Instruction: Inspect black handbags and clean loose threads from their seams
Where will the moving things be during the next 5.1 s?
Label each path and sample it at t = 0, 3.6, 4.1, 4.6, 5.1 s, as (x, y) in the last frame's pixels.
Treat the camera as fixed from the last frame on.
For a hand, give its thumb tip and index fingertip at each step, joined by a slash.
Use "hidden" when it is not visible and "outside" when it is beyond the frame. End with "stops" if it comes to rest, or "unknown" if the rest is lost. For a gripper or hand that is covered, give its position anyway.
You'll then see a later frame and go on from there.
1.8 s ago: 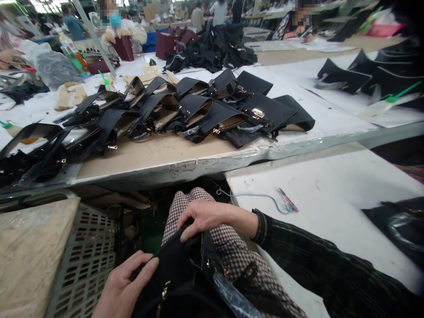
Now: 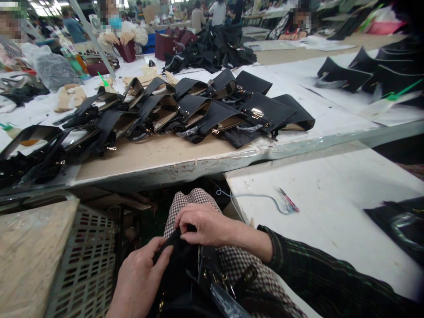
black handbag with gold hardware: (187, 281) (175, 270) (201, 263) (204, 265) (200, 263)
left hand: (167, 247)/(171, 245) (158, 242)/(171, 219) (196, 236)/(195, 239) (193, 249)/(190, 255) (195, 238)/(189, 245)
right hand: (185, 236)/(187, 237) (214, 249)/(219, 247) (230, 254)/(233, 245) (231, 258)/(230, 250) (225, 256)/(219, 246)

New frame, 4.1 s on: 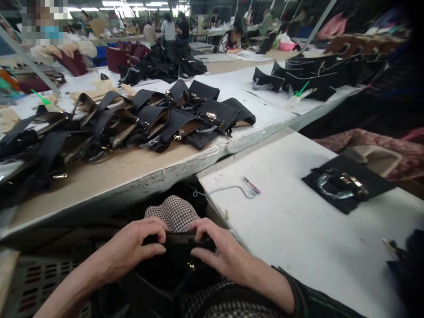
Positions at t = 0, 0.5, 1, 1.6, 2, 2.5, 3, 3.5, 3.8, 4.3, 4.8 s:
black handbag with gold hardware: (169, 276) (174, 276) (169, 276) (172, 268) (173, 267) (172, 268) (172, 281) (170, 275) (170, 276) (173, 283) (171, 282)
left hand: (163, 249)/(162, 252) (162, 264)/(159, 271) (163, 251)/(158, 261) (166, 235)/(156, 245) (166, 233)/(157, 244) (165, 233)/(156, 242) (166, 235)/(157, 244) (152, 236)/(144, 248) (153, 236)/(145, 247) (156, 238)/(145, 241) (155, 242)/(146, 239)
right hand: (197, 255)/(200, 245) (199, 258)/(198, 250) (193, 258)/(189, 251) (196, 238)/(191, 231) (196, 231)/(190, 229) (195, 233)/(191, 233) (175, 237)/(180, 241) (173, 237)/(180, 242) (173, 237)/(181, 243) (172, 243)/(178, 248) (188, 240)/(193, 246)

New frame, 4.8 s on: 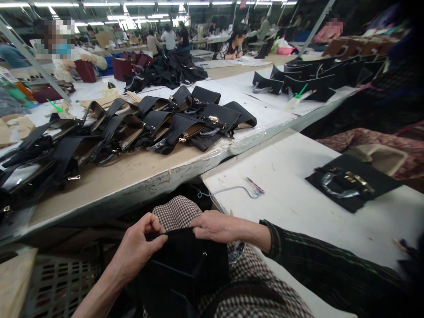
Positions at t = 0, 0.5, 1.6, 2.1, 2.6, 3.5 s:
black handbag with gold hardware: (182, 272) (184, 274) (203, 258) stops
left hand: (165, 236)/(158, 232) (167, 233)/(161, 227) (171, 235)/(165, 228) (169, 235)/(159, 229) (168, 233)/(159, 230) (170, 231)/(170, 234)
right hand: (197, 234)/(201, 240) (176, 243)/(175, 238) (180, 227)/(173, 223) (175, 228)/(168, 226) (174, 229)/(176, 226) (174, 227)/(181, 231)

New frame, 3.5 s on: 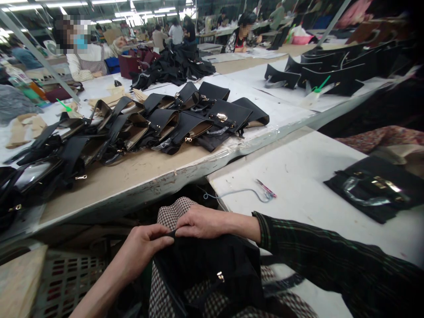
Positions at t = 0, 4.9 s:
black handbag with gold hardware: (209, 272) (173, 312)
right hand: (179, 235)/(186, 239) (170, 264)/(175, 256)

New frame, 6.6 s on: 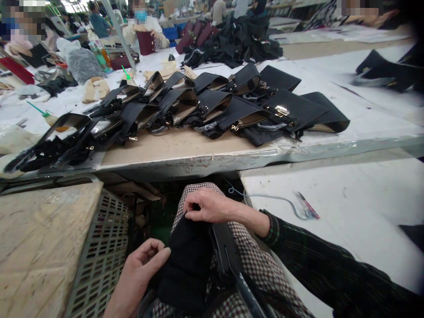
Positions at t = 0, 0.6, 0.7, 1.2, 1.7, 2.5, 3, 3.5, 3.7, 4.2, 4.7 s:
black handbag with gold hardware: (197, 269) (199, 270) (199, 267) (201, 263) (202, 264) (196, 271) (198, 260) (231, 288) (226, 274) (224, 259) (231, 255)
left hand: (168, 248)/(163, 256) (172, 243)/(172, 247) (173, 242)/(171, 251) (177, 242)/(175, 245) (187, 220)/(183, 234) (178, 233)/(177, 227) (197, 223)/(189, 223) (181, 266)/(188, 265) (190, 254)/(199, 238) (203, 241)/(204, 241) (218, 236)/(225, 226)
right hand: (188, 215)/(189, 216) (189, 215)/(191, 216) (189, 215)/(191, 216) (189, 214)/(191, 215) (191, 215)/(193, 215) (186, 218)/(188, 215) (224, 291)/(219, 221) (286, 271)/(254, 226) (272, 259)/(248, 222) (247, 242)/(238, 233) (243, 236)/(238, 235)

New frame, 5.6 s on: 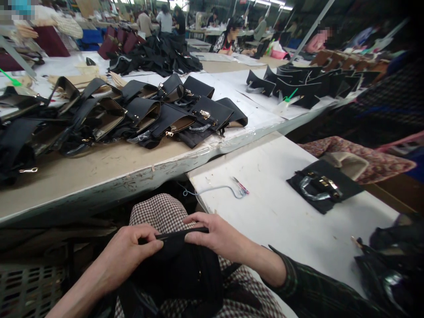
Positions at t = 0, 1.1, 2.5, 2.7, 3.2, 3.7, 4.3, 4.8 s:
black handbag with gold hardware: (174, 274) (175, 276) (174, 293) (172, 292) (176, 290) (173, 277) (176, 275) (177, 280)
left hand: (164, 240)/(152, 256) (159, 244)/(151, 256) (161, 249)/(151, 238) (159, 251)/(149, 244) (160, 251)/(150, 244) (142, 256)/(146, 252) (145, 250)/(149, 250) (146, 250)/(148, 257)
right hand: (187, 238)/(183, 228) (189, 236)/(183, 242) (168, 248)/(178, 253) (183, 247)/(186, 255) (165, 259)/(171, 257) (176, 243)/(173, 248) (160, 247)/(160, 249) (157, 249)/(159, 252)

